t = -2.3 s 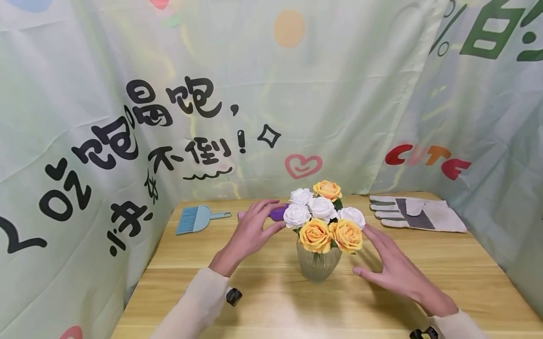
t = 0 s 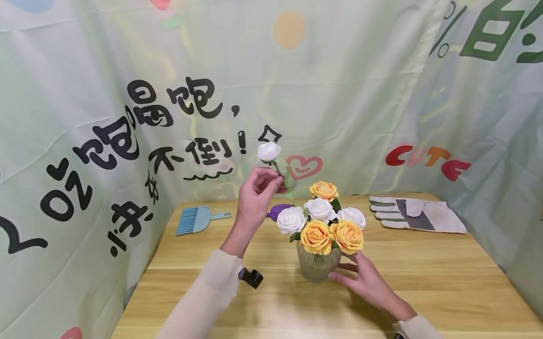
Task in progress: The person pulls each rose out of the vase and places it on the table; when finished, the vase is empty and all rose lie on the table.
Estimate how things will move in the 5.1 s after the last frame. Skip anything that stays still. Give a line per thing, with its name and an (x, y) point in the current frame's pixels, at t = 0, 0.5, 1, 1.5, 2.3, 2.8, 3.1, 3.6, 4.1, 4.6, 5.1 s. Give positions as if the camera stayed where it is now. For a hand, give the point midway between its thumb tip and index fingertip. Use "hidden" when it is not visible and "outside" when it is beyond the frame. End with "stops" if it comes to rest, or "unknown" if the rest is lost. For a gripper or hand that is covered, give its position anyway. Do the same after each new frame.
white rose: (269, 153) (216, 129) (182, 163) (171, 216) (173, 243) stops
white rose: (291, 220) (291, 220) (291, 220) (291, 220) (291, 220) (291, 220) (291, 220) (291, 220) (293, 215) (297, 208) (294, 190)
left hand: (283, 179) (241, 156) (201, 185) (183, 239) (181, 263) (180, 249) (205, 233) (259, 229) (297, 233) (309, 226) (309, 213)

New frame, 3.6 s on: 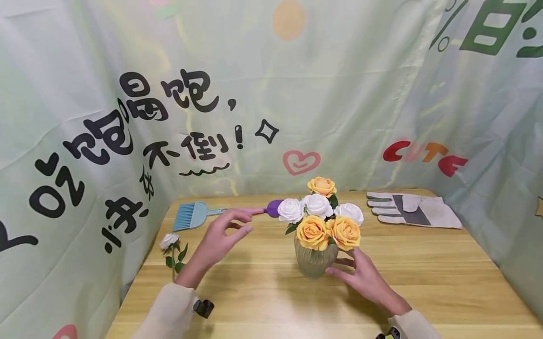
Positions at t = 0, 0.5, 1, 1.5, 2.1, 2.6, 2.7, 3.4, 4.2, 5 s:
white rose: (291, 211) (291, 211) (295, 204) (291, 186) (283, 179) (279, 171) (279, 171) (249, 150) (179, 173) (202, 222)
left hand: (256, 226) (294, 229) (307, 222) (307, 209) (306, 200) (302, 194) (302, 194) (277, 174) (207, 189) (213, 242)

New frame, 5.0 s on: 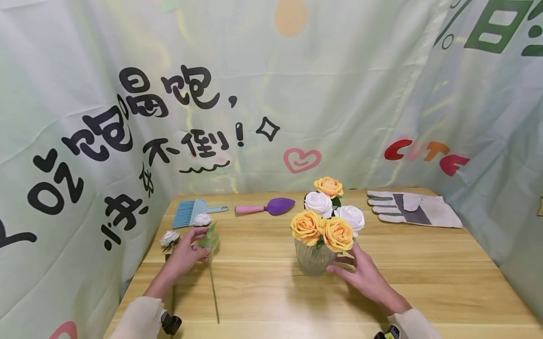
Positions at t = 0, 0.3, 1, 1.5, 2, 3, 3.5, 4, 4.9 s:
white rose: (202, 220) (206, 226) (201, 232) stops
yellow rose: (306, 227) (306, 227) (306, 227) (306, 227) (306, 227) (316, 227) (305, 217) (302, 206) (292, 194)
left hand: (213, 240) (211, 246) (208, 252) (213, 235) (271, 237) (320, 238) (313, 225) stops

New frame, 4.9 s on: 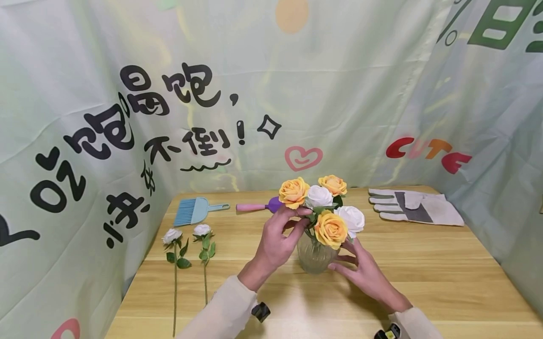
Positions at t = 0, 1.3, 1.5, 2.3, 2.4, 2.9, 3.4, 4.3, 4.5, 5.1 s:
yellow rose: (294, 192) (211, 162) (216, 182) (230, 225) stops
yellow rose: (331, 229) (331, 229) (331, 229) (331, 229) (331, 229) (331, 229) (331, 229) (328, 227) (329, 224) (323, 210)
left hand: (313, 219) (229, 185) (231, 203) (238, 243) (238, 243) (234, 240) (255, 227) (323, 241) (329, 240) (325, 229)

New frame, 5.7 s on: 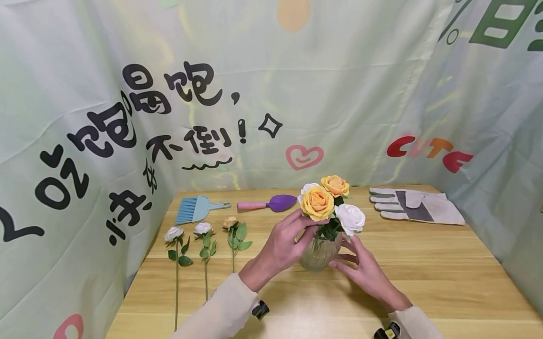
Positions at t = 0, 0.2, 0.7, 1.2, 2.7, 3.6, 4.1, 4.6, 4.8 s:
yellow rose: (317, 203) (317, 198) (310, 190) (263, 159) (263, 214) (264, 221) (257, 220) stops
left hand: (327, 226) (328, 224) (323, 219) (292, 189) (272, 239) (271, 242) (288, 232) (312, 234) (310, 234)

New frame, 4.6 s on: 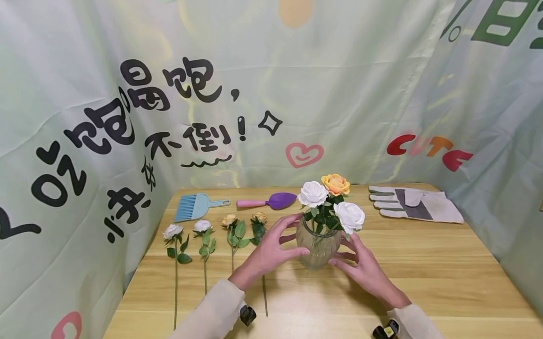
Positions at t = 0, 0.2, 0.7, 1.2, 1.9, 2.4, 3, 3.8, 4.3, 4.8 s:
white rose: (350, 217) (350, 217) (350, 217) (350, 217) (350, 217) (309, 219) (299, 222) (327, 202) (337, 193) (347, 177)
ribbed glass vase: (318, 246) (317, 246) (306, 245) (296, 244) stops
left hand: (311, 232) (310, 232) (298, 232) (288, 232) stops
right hand: (339, 245) (338, 244) (326, 242) (316, 242) (326, 237) (313, 240) (307, 237) (316, 220) (324, 214) (329, 203)

